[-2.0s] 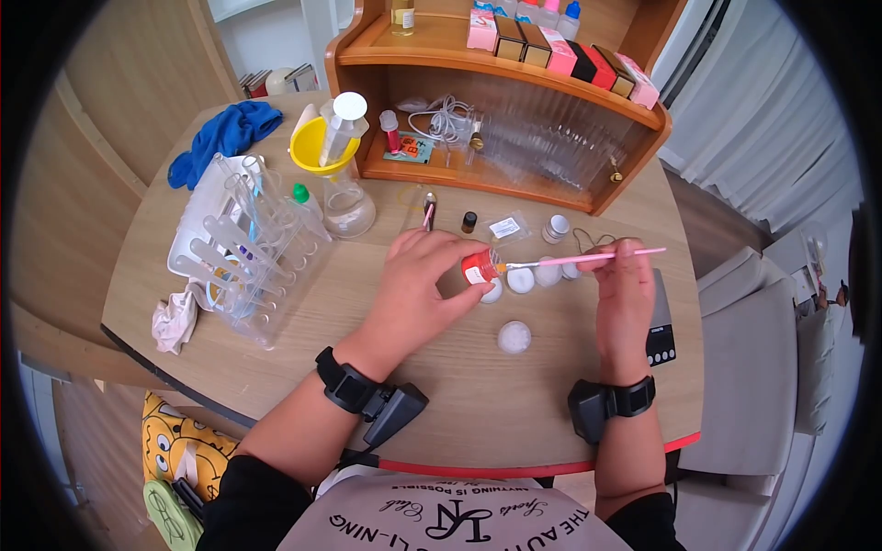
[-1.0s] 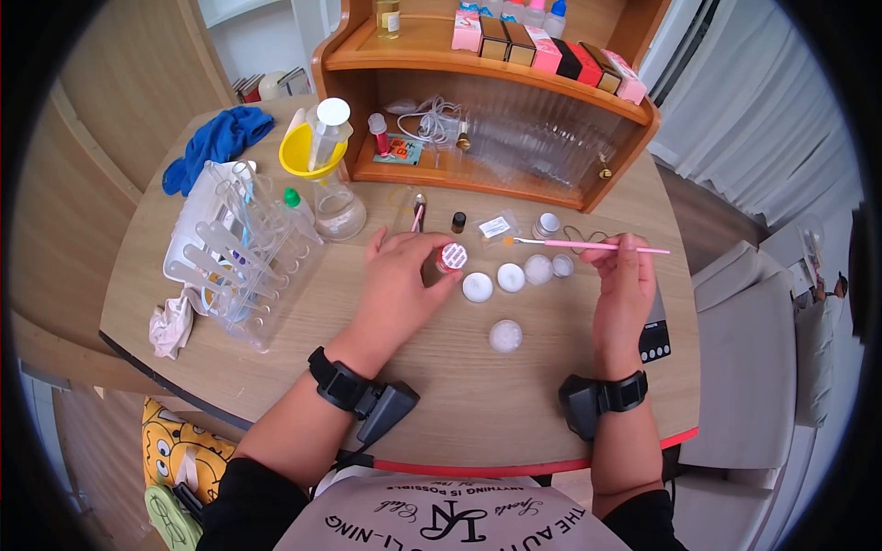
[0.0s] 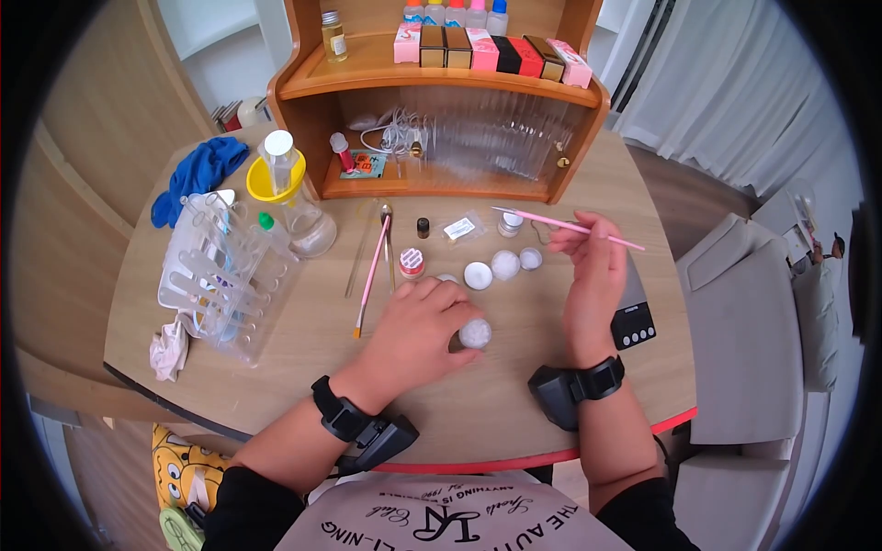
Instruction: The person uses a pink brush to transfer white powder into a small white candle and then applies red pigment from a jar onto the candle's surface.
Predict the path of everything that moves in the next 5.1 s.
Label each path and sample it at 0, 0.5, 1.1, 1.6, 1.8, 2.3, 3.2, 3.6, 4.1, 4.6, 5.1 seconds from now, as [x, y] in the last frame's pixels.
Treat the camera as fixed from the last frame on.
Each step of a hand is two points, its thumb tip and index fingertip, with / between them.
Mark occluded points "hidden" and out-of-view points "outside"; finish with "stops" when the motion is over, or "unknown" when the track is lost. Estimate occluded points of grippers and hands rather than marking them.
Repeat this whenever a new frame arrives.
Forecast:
pink brush: [568, 226] [501, 235] [490, 250] [489, 251] [497, 241] [485, 237] [522, 204] [528, 208] [500, 216] [520, 218] [568, 219]
small white candle in clear cup: [474, 333] [460, 302] [460, 305] [468, 310] [466, 302] [467, 304] [470, 336] [462, 345] stops
small clear plastic cup: [474, 332] [461, 298] [463, 301] [469, 307] [469, 298] [471, 300] [491, 281] [483, 284] [457, 293] [447, 288] [431, 336]
left hand: [470, 353]/[474, 321] [454, 318]/[456, 282] [460, 326]/[454, 289] [454, 306]/[473, 282] [450, 301]/[472, 282] [452, 298]/[473, 284] [470, 360]/[482, 323] [470, 336]/[461, 276] [469, 332]/[460, 272] [454, 308]/[451, 270] [435, 356]/[432, 325]
right hand: [600, 224]/[574, 217] [461, 315]/[478, 274] [461, 322]/[481, 295] [475, 334]/[477, 304] [479, 319]/[479, 288] [478, 327]/[478, 290] [495, 307]/[500, 241] [486, 314]/[499, 255] [467, 317]/[477, 269] [469, 321]/[483, 254] [618, 243]/[586, 218]

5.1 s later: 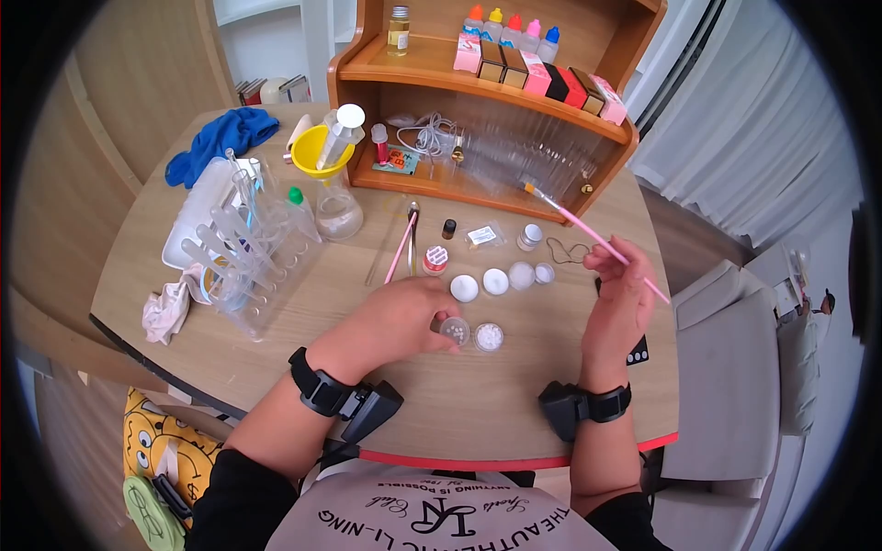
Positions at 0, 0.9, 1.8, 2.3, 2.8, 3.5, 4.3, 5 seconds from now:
pink brush: [597, 237] [575, 292] [569, 294] [578, 294] [575, 298] [577, 302] [557, 337] [560, 332]
left hand: [451, 351]/[451, 321] [484, 346]/[478, 320] [485, 349]/[480, 320] [487, 345]/[481, 316] [484, 344]/[478, 316] stops
right hand: [638, 263]/[611, 239] [617, 259]/[590, 280] [613, 266]/[586, 285] [626, 268]/[596, 283] [615, 268]/[590, 287] [620, 289]/[593, 297] [557, 338]/[558, 340] [564, 333]/[564, 333]

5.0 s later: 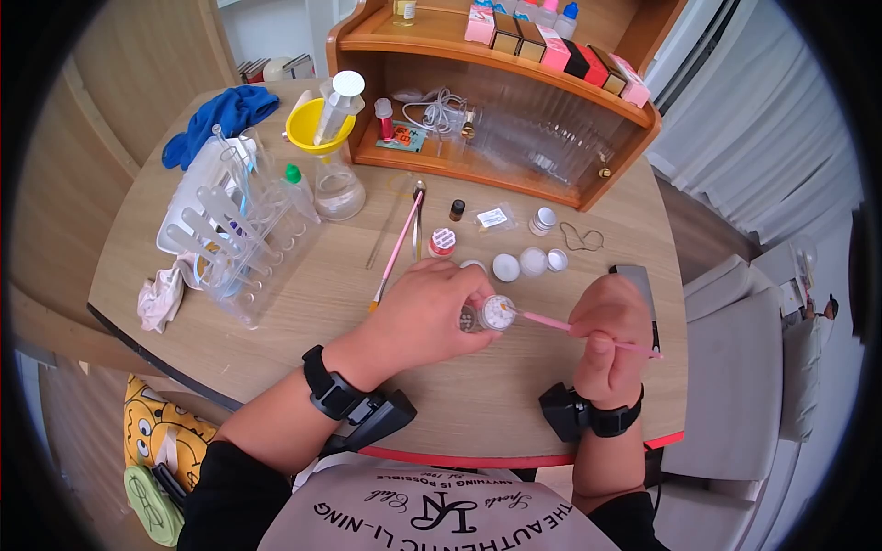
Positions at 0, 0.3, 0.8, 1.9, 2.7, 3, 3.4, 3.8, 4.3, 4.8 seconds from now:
pink brush: [579, 331] [579, 326] [590, 318] [594, 284] [561, 249] [537, 253] [521, 253] [524, 251] [581, 278] [574, 282]
left hand: [491, 333]/[481, 305] [491, 334]/[481, 305] [489, 333]/[482, 304] [490, 336]/[493, 308] [497, 343]/[502, 306] [449, 261]/[441, 223] [445, 249]/[440, 215] [442, 249]/[441, 216] [454, 260]/[449, 228] [502, 335]/[510, 298]
right hand: [585, 334]/[583, 332] [593, 324]/[582, 325] [620, 309]/[599, 315] [641, 245]/[611, 272] [585, 246]/[567, 249] [562, 251]/[544, 252] [547, 255]/[530, 255] [547, 257]/[532, 255] [621, 244]/[593, 269] [610, 244]/[589, 272]

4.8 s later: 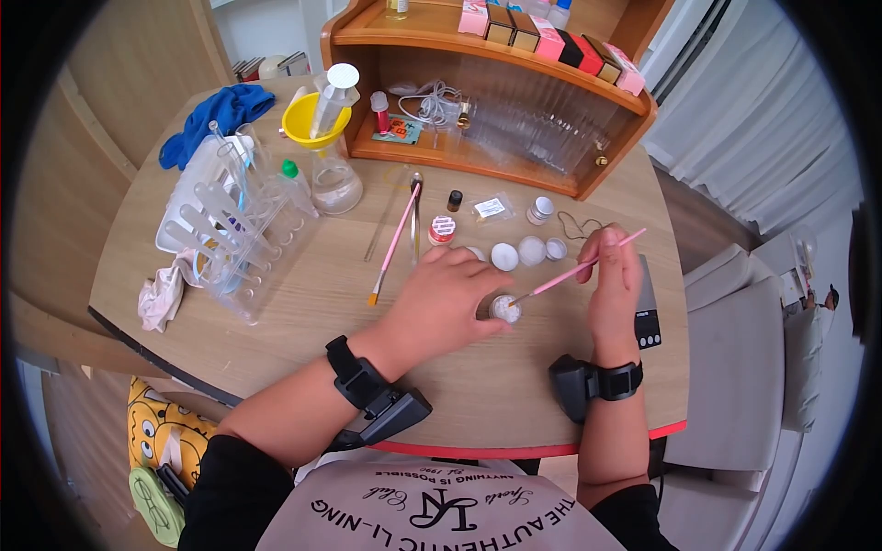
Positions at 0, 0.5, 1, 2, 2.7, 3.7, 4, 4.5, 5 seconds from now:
pink brush: [573, 270] [578, 272] [580, 277] [584, 240] [570, 246] [570, 245] [572, 247] [599, 260] [599, 277]
red pigment jar: [441, 230] [441, 230] [441, 230] [457, 236] [461, 243] [459, 241] [460, 243] [444, 232] [444, 240]
left hand: [502, 325]/[509, 287] [500, 324]/[505, 291] [501, 324]/[505, 292] [463, 255]/[468, 220] [472, 263]/[463, 228] [468, 262]/[462, 226] [469, 262]/[462, 227] [453, 251]/[448, 219] [447, 252]/[441, 226]
right hand: [609, 230]/[588, 260] [609, 233]/[590, 263] [598, 241]/[584, 272] [638, 235]/[610, 241] [622, 240]/[597, 248] [624, 236]/[596, 245] [625, 238]/[597, 247] [654, 236]/[622, 250] [642, 257]/[613, 270]

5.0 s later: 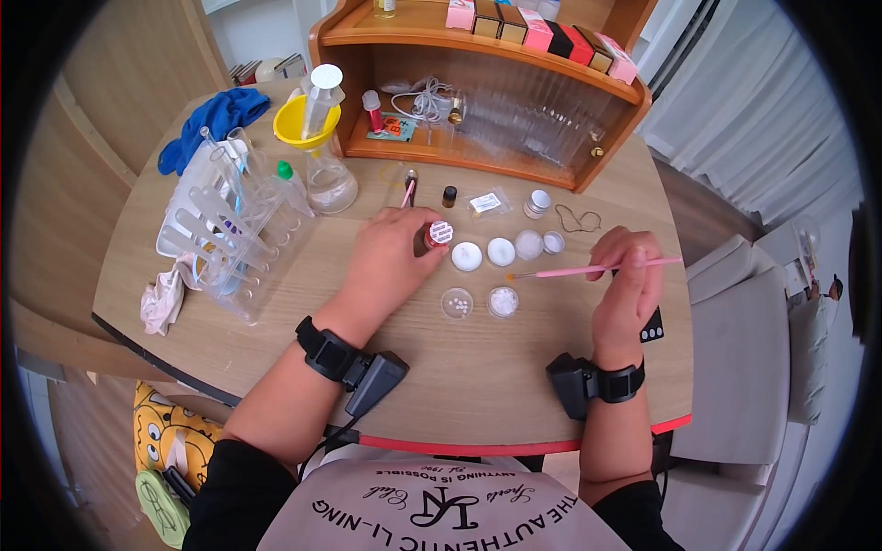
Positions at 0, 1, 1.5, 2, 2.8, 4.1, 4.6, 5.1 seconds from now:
pink brush: [594, 269] [576, 273] [569, 278] [559, 283] [560, 276] [564, 279] [553, 283] [550, 284]
small clear plastic cup: [456, 303] [463, 295] [472, 290] [475, 294] [476, 280] [475, 274] [476, 274] [472, 268]
left hand: [441, 247]/[435, 222] [459, 316]/[465, 284] [468, 311]/[483, 276] [471, 316]/[483, 279] [471, 306]/[489, 263] [474, 300]/[481, 260] stops
right hand: [637, 248]/[608, 261] [613, 251]/[587, 264] [600, 264]/[579, 275] [582, 271]/[565, 283] [584, 270]/[569, 277] [586, 271]/[572, 279] [566, 283]/[560, 284] [558, 286]/[560, 290]

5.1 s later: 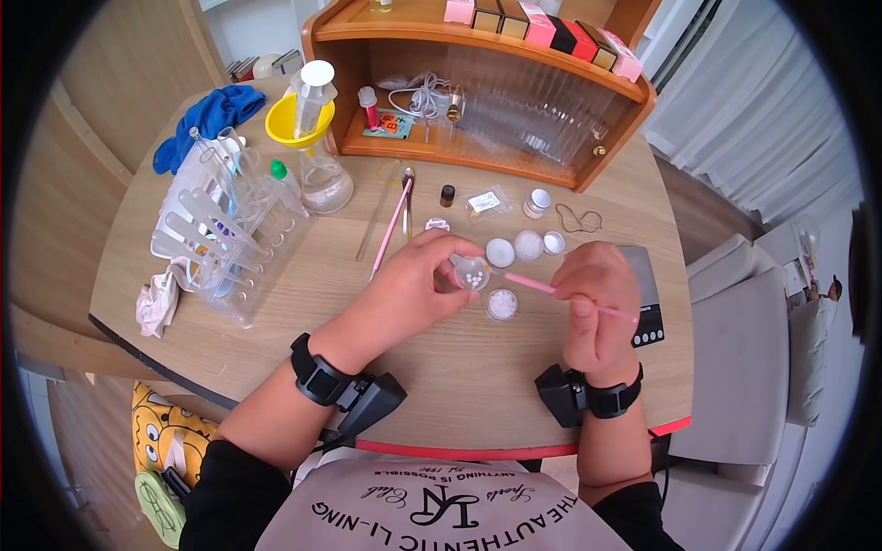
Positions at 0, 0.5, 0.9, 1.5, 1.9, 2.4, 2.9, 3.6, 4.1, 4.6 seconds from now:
pink brush: [551, 291] [549, 296] [558, 293] [556, 295] [570, 269] [551, 259] [546, 248] [574, 238] [576, 236] [593, 233]
small clear plastic cup: [470, 271] [471, 274] [477, 283] [476, 280] [478, 275] [476, 275] [474, 268] [466, 293] [466, 305] [466, 305]
left hand: [469, 298]/[479, 257] [470, 300]/[479, 259] [473, 307]/[485, 266] [472, 306]/[483, 265] [474, 303]/[481, 259] [475, 302]/[479, 260] [475, 296]/[474, 255] [461, 314]/[472, 280] [462, 316]/[469, 281] [493, 273]/[505, 230]
right hand: [559, 294]/[561, 296] [556, 301]/[556, 300] [570, 295]/[565, 296] [565, 295]/[564, 295] [612, 258]/[583, 265] [598, 234]/[569, 250] [603, 218]/[572, 237] [618, 213]/[595, 230] [619, 214]/[596, 229] [637, 214]/[612, 226]

